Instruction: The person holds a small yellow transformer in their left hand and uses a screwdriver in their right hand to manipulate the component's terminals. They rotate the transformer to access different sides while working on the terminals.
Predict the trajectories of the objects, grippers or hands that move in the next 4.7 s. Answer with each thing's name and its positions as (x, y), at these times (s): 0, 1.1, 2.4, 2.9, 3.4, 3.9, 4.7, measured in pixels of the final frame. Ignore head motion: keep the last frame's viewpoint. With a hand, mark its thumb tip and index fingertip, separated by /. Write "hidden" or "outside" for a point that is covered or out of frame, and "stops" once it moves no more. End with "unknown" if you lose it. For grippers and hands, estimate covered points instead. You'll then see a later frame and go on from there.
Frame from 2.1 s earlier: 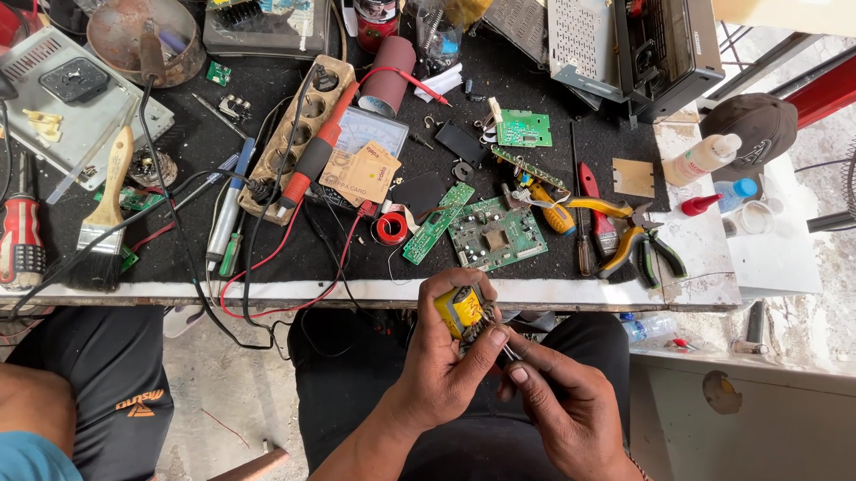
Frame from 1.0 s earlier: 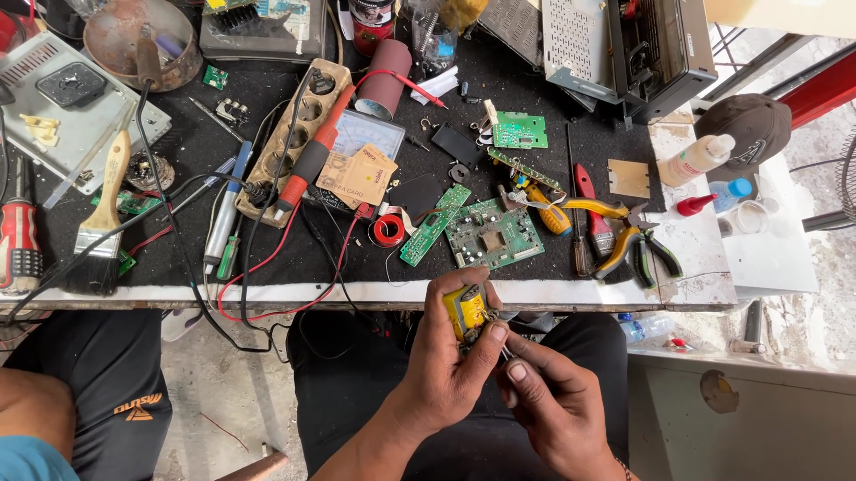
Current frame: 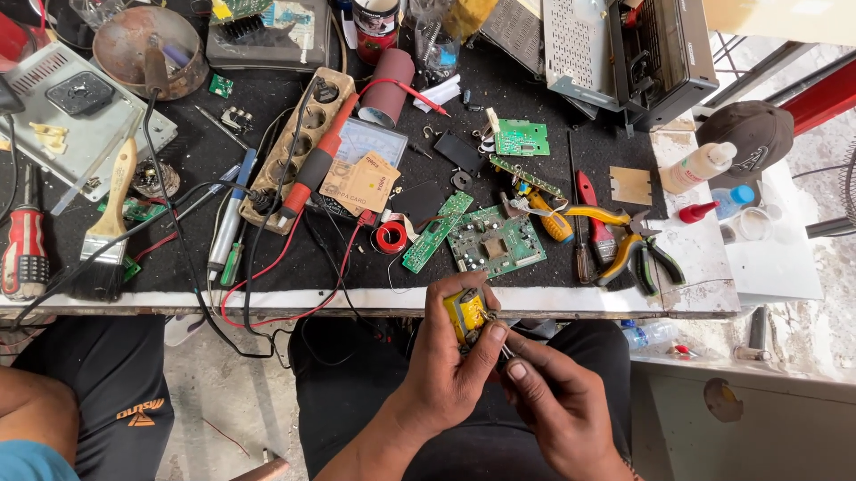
small yellow transformer: (468, 317) (470, 320) (465, 311) (462, 300) (462, 301) (470, 311) (475, 305)
small dark-handled screwdriver: (510, 354) (525, 350) (514, 346) (512, 344) (508, 345) (504, 351) (514, 335)
left hand: (497, 327)/(484, 282) (499, 334)/(486, 281) (493, 327)/(480, 278) (459, 316)/(463, 254) (469, 321)/(465, 257) (489, 328)/(486, 267) (492, 321)/(487, 268)
right hand: (515, 367)/(502, 331) (540, 362)/(514, 330) (521, 358)/(502, 324) (528, 359)/(505, 321) (520, 365)/(507, 312) (508, 365)/(493, 302) (519, 344)/(499, 295)

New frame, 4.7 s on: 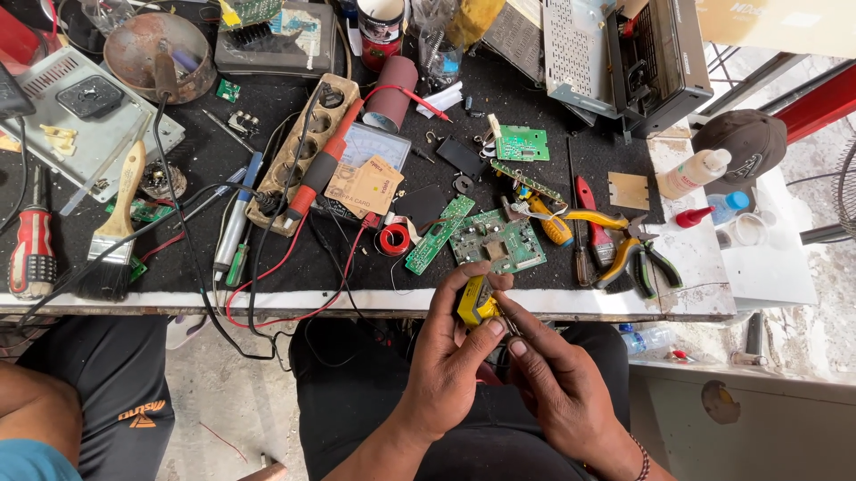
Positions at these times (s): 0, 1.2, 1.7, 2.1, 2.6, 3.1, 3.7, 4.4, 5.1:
small dark-handled screwdriver: (515, 335) (537, 307) (547, 301) (569, 302) (557, 312) (564, 302) (562, 302) (529, 321) (513, 335)
left hand: (494, 320)/(489, 268) (477, 318)/(488, 263) (476, 310)/(489, 270) (470, 308)/(494, 280) (482, 311)/(493, 272) (480, 313)/(495, 266) (504, 335)/(496, 278) (475, 318)/(462, 263) (480, 318)/(465, 271)
right hand: (520, 344)/(500, 296) (505, 311)/(507, 313) (517, 300)/(518, 312) (524, 296)/(526, 292) (503, 317)/(513, 304) (518, 308)/(523, 316) (515, 317)/(518, 298) (537, 330)/(514, 290) (519, 351)/(498, 305)

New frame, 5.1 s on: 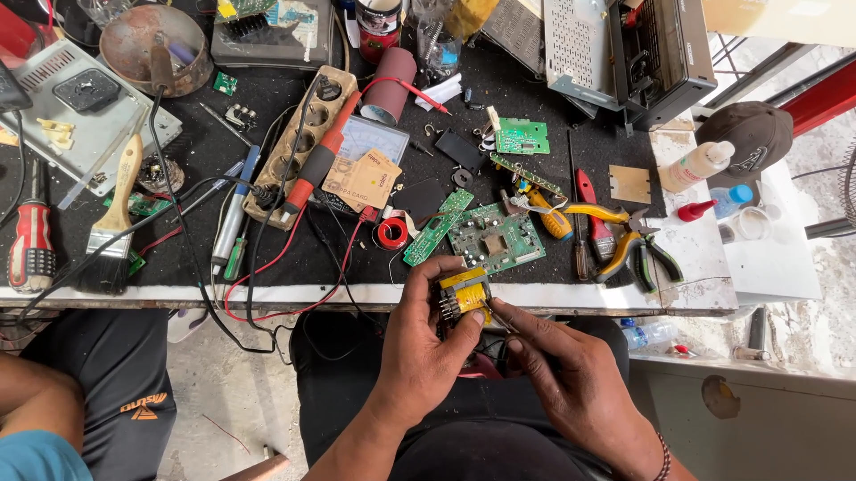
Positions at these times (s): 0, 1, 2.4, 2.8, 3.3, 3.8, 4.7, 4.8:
small yellow transformer: (464, 297) (475, 305) (475, 310) (475, 316) (474, 318) (474, 311) (485, 306) (483, 305)
left hand: (478, 313)/(463, 266) (483, 326)/(480, 287) (470, 337)/(479, 285) (471, 341)/(480, 292) (467, 346)/(480, 296) (472, 337)/(479, 286) stops
right hand: (517, 345)/(496, 299) (521, 346)/(500, 300) (523, 351)/(498, 302) (526, 351)/(496, 301) (528, 347)/(496, 308) (524, 343)/(493, 298) (523, 341)/(506, 280) (520, 337)/(505, 274)

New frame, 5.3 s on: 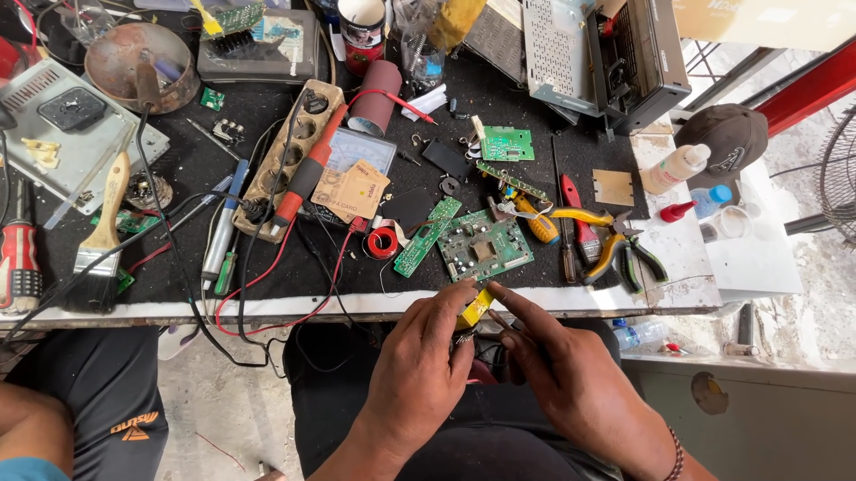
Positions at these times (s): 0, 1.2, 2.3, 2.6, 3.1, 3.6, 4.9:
small yellow transformer: (473, 311) (482, 331) (477, 331) (478, 323) (484, 314) (479, 306) (465, 283)
small dark-handled screwdriver: (506, 326) (536, 326) (547, 316) (547, 318) (560, 301) (553, 299) (499, 322)
left hand: (469, 339)/(472, 288) (478, 359)/(477, 312) (479, 346)/(488, 300) (478, 338)/(484, 295) (474, 329)/(486, 287) (458, 308)/(478, 284) (445, 293)/(457, 277)
right hand: (509, 340)/(488, 283) (499, 345)/(496, 307) (523, 300)/(509, 300) (531, 296)/(524, 294) (537, 305)/(524, 285) (500, 323)/(492, 262) (503, 337)/(485, 296)

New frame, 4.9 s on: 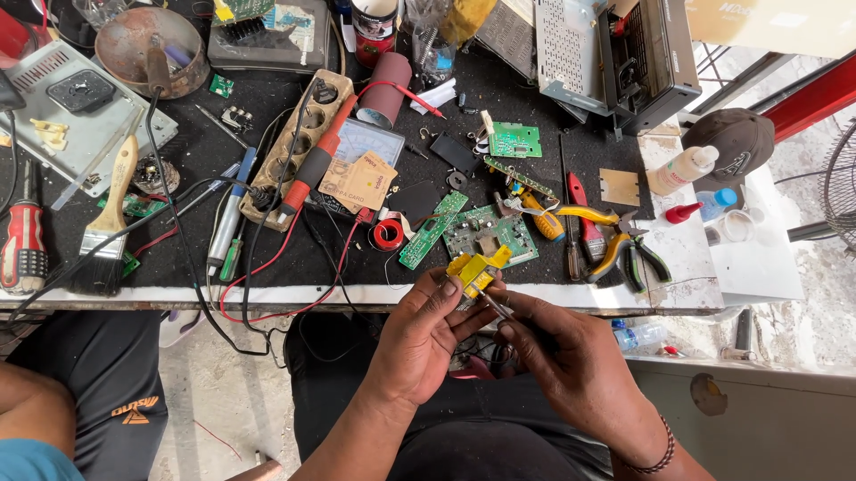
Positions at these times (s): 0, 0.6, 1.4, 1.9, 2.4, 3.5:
small yellow transformer: (472, 277) (470, 279) (477, 286) (475, 286) (478, 285) (500, 318)
small dark-handled screwdriver: (507, 317) (504, 325) (504, 330) (503, 331) (504, 332) (565, 322)
left hand: (453, 287)/(464, 271) (450, 289)/(468, 268) (458, 294)/(486, 273) (454, 295)/(493, 275) (458, 295)/(495, 274) (494, 332)/(503, 289)
right hand: (510, 331)/(493, 290) (512, 345)/(490, 297) (511, 346)/(487, 309) (509, 347)/(486, 310) (514, 343)/(488, 316) (513, 342)/(511, 296)

